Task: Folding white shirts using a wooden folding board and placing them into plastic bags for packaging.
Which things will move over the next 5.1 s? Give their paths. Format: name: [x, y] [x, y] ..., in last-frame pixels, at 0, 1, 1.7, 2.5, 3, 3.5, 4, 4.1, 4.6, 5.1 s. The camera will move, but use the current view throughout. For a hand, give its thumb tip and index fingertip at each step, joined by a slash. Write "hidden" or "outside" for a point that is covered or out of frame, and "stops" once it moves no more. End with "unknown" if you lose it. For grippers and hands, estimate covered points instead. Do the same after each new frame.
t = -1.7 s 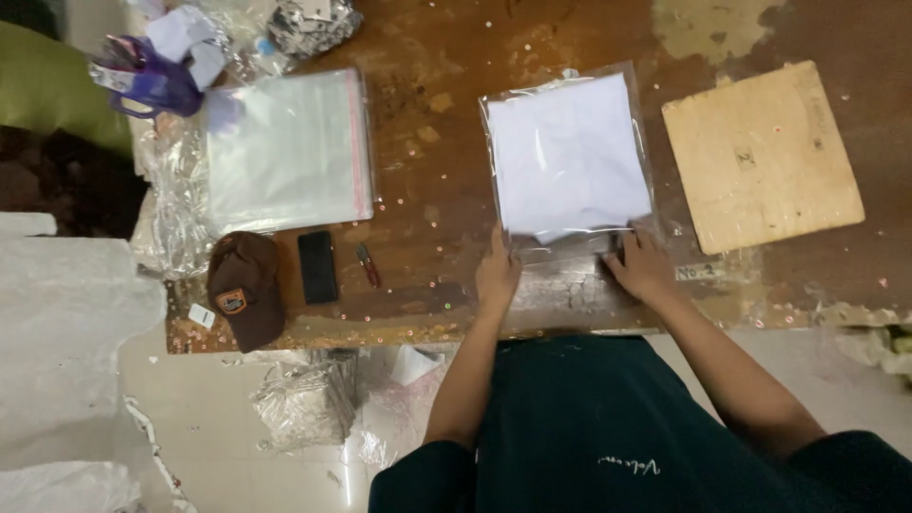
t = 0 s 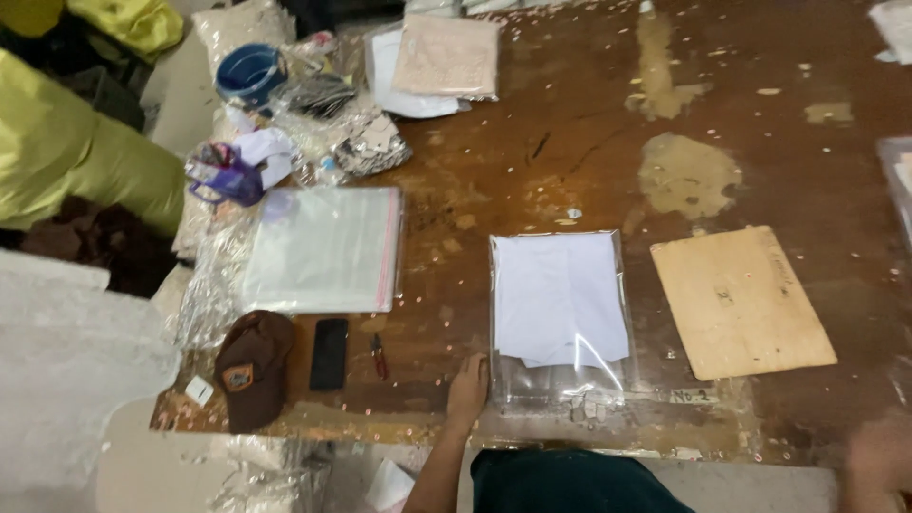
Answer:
left hand: [482, 370]/[487, 360] [503, 387]/[502, 380] [505, 371]/[502, 365] [525, 389]/[515, 359] [539, 351]/[523, 350] [609, 359]/[603, 343] [555, 350]/[545, 325] [554, 339]/[545, 314] [562, 320]/[556, 293] [562, 311]/[557, 288]

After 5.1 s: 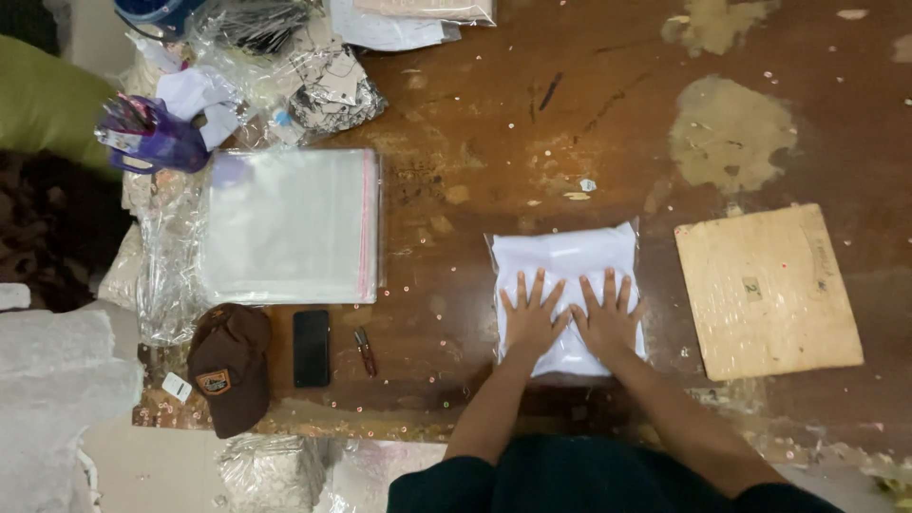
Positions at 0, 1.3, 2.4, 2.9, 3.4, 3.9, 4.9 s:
folded white shirt in clear plastic bag: [567, 299] [572, 363] [568, 360] [570, 363] [564, 367] hidden hidden
left hand: [569, 313]/[564, 283] [570, 388]/[562, 355] [571, 386]/[562, 352] [569, 395]/[560, 362] [588, 418]/[581, 385] [590, 417]/[587, 388] [592, 439]/[603, 402]
right hand: [571, 307]/[584, 280] [580, 374]/[587, 342] [579, 374]/[587, 338] [613, 328]/[637, 312] [563, 297]/[570, 292] [894, 52]/[899, 32] [595, 420]/[604, 388]

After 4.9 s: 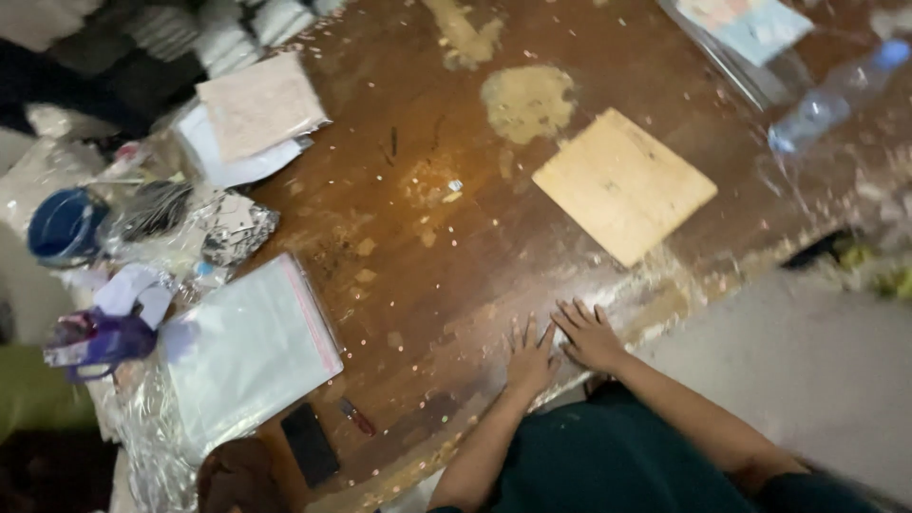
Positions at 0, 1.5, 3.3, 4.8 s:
white short-sleeved shirt: hidden outside outside [487, 282]
left hand: [560, 357]/[553, 324] outside [627, 493]/[624, 488] [457, 355]/[430, 348]
right hand: [561, 346]/[553, 316] outside outside [533, 294]/[527, 271]

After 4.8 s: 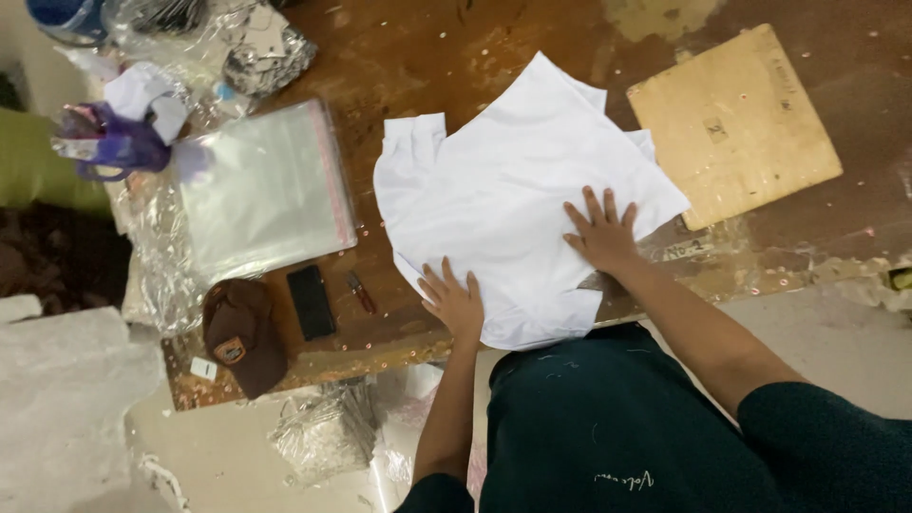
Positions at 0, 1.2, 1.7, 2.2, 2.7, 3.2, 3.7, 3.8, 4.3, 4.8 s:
white short-sleeved shirt: [520, 207] [538, 214] [538, 214] [538, 214] [538, 214] [538, 214] [538, 214] [538, 214] [541, 207] [538, 191]
wooden folding board: [734, 127] [734, 127] [729, 126] [589, 175] [459, 221] stops
left hand: [468, 276]/[442, 261] [484, 294]/[462, 275] [488, 314]/[469, 294] [457, 306]/[442, 293] [394, 301]/[398, 303] [402, 294]/[407, 301] [407, 299]/[407, 307] [425, 314]/[418, 320] [469, 325]/[465, 314] [457, 271]/[455, 253]
right hand: [565, 235]/[567, 208] [747, 158]/[802, 146] [760, 156]/[813, 152] unknown

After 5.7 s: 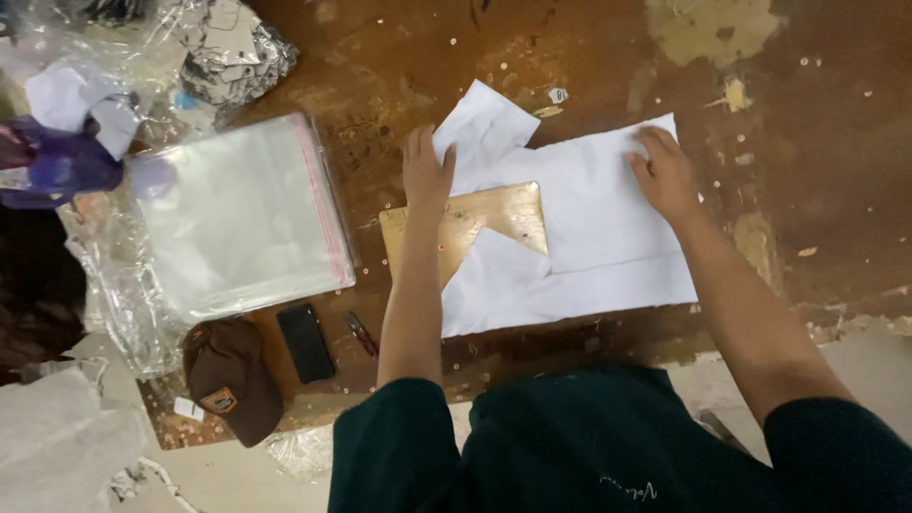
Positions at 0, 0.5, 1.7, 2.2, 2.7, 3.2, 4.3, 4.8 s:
white short-sleeved shirt: [563, 228] [564, 255] [574, 256] [568, 258] [560, 271] stops
red-handled thread snips: [361, 333] [361, 333] [361, 333] [361, 333] [361, 333] [361, 333] [361, 336] [504, 301]
left hand: [455, 148]/[432, 128] [457, 231]/[455, 212] [514, 302]/[505, 291] [505, 284]/[503, 285] [495, 334]/[490, 332] [493, 344]/[493, 343] [372, 353]/[357, 361] [501, 340]/[496, 332]
right hand: [634, 160]/[637, 140] [653, 192]/[657, 188] [644, 238]/[652, 218] [560, 291]/[559, 276] [559, 321]/[559, 308] [514, 318]/[505, 292] [516, 320]/[509, 288] [496, 327]/[500, 314]

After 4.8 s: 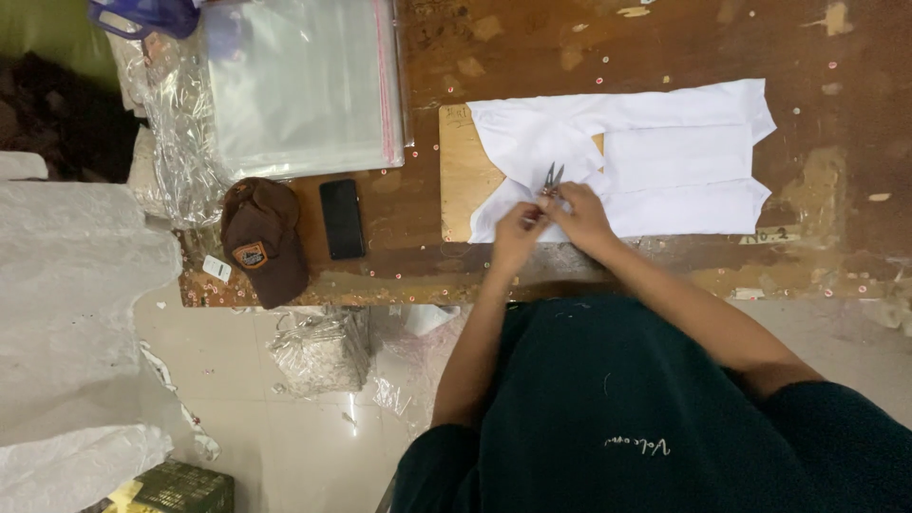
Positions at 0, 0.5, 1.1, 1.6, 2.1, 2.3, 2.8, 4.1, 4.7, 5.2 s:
white short-sleeved shirt: [616, 162] [616, 162] [616, 162] [616, 162] [616, 162] [616, 162] [616, 162] [611, 168] [576, 168] [523, 168]
red-handled thread snips: [550, 187] [562, 200] [544, 207] [546, 209] [538, 228] [508, 268] [513, 267] [429, 275] stops
left hand: [545, 211]/[539, 207] [530, 199]/[528, 200] [525, 202]/[528, 205] [530, 205]/[533, 208] [381, 253]/[362, 250] [422, 250]/[413, 243] [494, 274]/[471, 248] [684, 253]/[686, 219] [623, 234]/[630, 210] [481, 241]/[474, 246]
right hand: [541, 200]/[546, 193] [558, 204]/[554, 208] [538, 194]/[540, 215] [536, 193]/[538, 211] [531, 231]/[532, 236] [520, 271]/[508, 263] [555, 271]/[536, 255] [756, 102]/[762, 79] [620, 79]/[611, 76] [511, 97]/[494, 84]

